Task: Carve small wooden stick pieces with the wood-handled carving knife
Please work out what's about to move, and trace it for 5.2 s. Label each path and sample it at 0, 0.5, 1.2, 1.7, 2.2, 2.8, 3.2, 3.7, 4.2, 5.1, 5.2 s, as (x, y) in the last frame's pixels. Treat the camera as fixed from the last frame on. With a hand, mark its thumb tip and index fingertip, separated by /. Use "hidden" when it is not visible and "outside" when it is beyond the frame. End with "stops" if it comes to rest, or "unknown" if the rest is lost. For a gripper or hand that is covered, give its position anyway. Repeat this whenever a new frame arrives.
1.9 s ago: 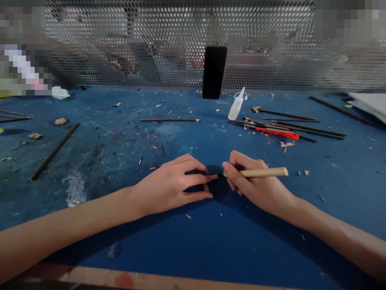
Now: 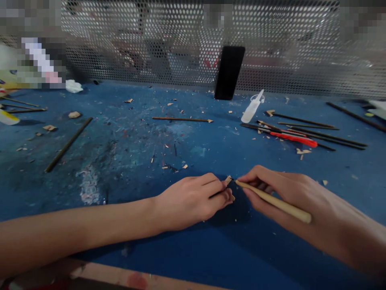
wood-handled carving knife: (269, 198) (265, 211) (266, 175) (275, 191) (269, 208) (270, 195) (287, 167) (282, 170) (265, 168) (294, 191) (292, 200)
small wooden stick piece: (227, 183) (228, 184) (235, 183) (237, 185) (238, 190) (238, 184) (232, 181) (242, 185) (242, 185) (236, 189) (236, 189)
left hand: (229, 203)/(225, 197) (227, 202)/(225, 200) (234, 207)/(233, 200) (238, 200)/(240, 181) (234, 196)/(237, 190) (233, 192)/(242, 180) (236, 198)/(241, 180) (232, 193)/(245, 189) (233, 195)/(243, 189) (236, 206)/(240, 189) (235, 208)/(241, 189)
right hand: (248, 195)/(256, 200) (247, 199)/(243, 204) (254, 171)/(246, 168) (256, 188)/(245, 183) (253, 194)/(246, 189) (254, 185)/(247, 185) (263, 169)/(263, 183) (255, 173)/(262, 188) (244, 174)/(250, 183) (259, 186)/(264, 190) (258, 186)/(266, 190)

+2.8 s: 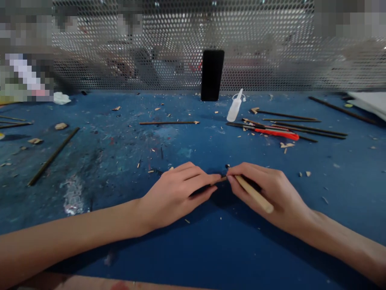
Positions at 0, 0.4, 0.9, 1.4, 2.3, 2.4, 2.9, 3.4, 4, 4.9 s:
wood-handled carving knife: (248, 188) (263, 160) (258, 163) (244, 162) (270, 182) (269, 191) (259, 198) (258, 201) (255, 202) (255, 206)
left hand: (214, 189)/(222, 177) (218, 195)/(223, 177) (213, 190)/(226, 185) (215, 192)/(225, 185) (217, 203)/(222, 186) (217, 204)/(222, 186) (216, 205)/(215, 190) (216, 202)/(214, 190) (218, 201)/(211, 192) (217, 201)/(216, 186)
right hand: (233, 180)/(227, 181) (241, 164)/(244, 178) (234, 169)/(243, 182) (224, 171)/(232, 179) (239, 180)/(244, 184) (239, 181)/(245, 184) (231, 187)/(235, 190) (231, 189)/(237, 192) (230, 193)/(236, 199) (231, 198)/(238, 202)

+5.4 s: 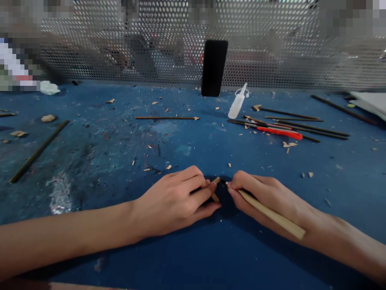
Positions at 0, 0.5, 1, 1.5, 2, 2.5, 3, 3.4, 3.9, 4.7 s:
wood-handled carving knife: (261, 208) (255, 207) (258, 205) (274, 180) (268, 165) (280, 187) (277, 189) (277, 190) (270, 185) (274, 179)
left hand: (218, 204)/(216, 189) (218, 206)/(214, 192) (219, 206)/(216, 192) (209, 190)/(214, 184) (214, 185)/(219, 182) (215, 185)/(222, 184) stops
right hand: (233, 197)/(241, 201) (231, 198)/(242, 202) (231, 196)/(240, 200) (246, 171)/(234, 174) (246, 131)/(272, 163) (251, 173)/(260, 194) (243, 177)/(255, 194) (244, 178)/(255, 195) (237, 179)/(249, 191) (242, 173)/(255, 187)

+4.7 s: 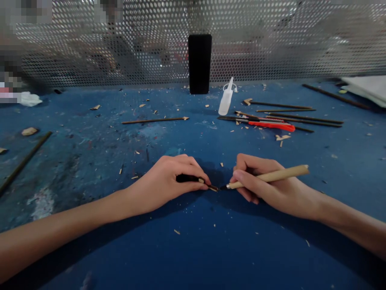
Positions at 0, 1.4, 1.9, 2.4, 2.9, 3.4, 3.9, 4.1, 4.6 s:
wood-handled carving knife: (265, 177) (259, 171) (258, 172) (259, 179) (256, 169) (256, 175) (255, 177) (251, 173) (257, 172)
small wooden stick piece: (209, 186) (213, 187) (213, 188) (216, 191) (217, 191) (214, 190) (217, 192) (218, 192) (213, 190)
left hand: (207, 185)/(214, 186) (201, 187)/(213, 188) (194, 189)/(213, 189) (196, 197)/(218, 195) (195, 194)/(213, 191) (196, 197)/(213, 191) (198, 203)/(213, 198) (198, 205)/(210, 205) (189, 199)/(207, 198)
right hand: (231, 173)/(247, 188) (228, 178)/(244, 183) (228, 180)/(243, 186) (226, 178)/(245, 190) (226, 175)/(244, 184) (226, 183)/(241, 189) (227, 189)/(244, 191) (227, 186)/(244, 190) (226, 180)/(242, 184)

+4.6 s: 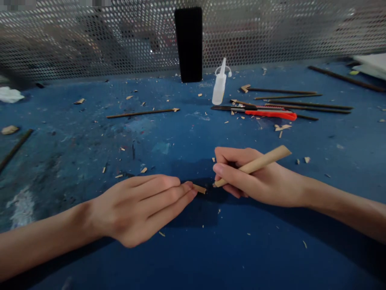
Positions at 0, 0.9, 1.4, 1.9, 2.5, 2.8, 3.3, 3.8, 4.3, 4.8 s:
wood-handled carving knife: (249, 168) (232, 160) (256, 175) (252, 181) (254, 203) (249, 198) (256, 191) (255, 197) (256, 195) (255, 214)
small wooden stick piece: (200, 189) (199, 189) (196, 184) (191, 184) (191, 180) stops
left hand: (170, 201)/(193, 197) (176, 203)/(189, 204) (179, 187)/(193, 185) (186, 182)/(195, 184) (189, 180)/(198, 184) (191, 181)/(197, 184) (189, 183)/(197, 184) (187, 185)/(195, 183) (187, 182)/(198, 186) (192, 181)/(205, 172)
right hand: (214, 178)/(231, 182) (206, 173)/(224, 181) (212, 173)/(232, 179) (209, 179)/(226, 186) (214, 199)/(222, 205) (210, 199)/(225, 202) (212, 187)/(224, 192) (211, 194)/(222, 195) (212, 189)/(225, 195) (217, 194)/(223, 204)

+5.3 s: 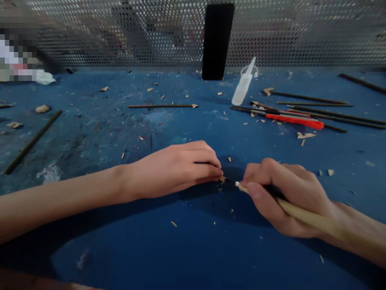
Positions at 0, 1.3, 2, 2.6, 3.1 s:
wood-handled carving knife: (296, 212) (301, 213) (291, 208) (275, 181) (300, 189)
right hand: (247, 185)/(261, 196) (248, 185)/(265, 199) (239, 184)/(254, 200) (229, 176)/(247, 188) (244, 172)/(262, 189)

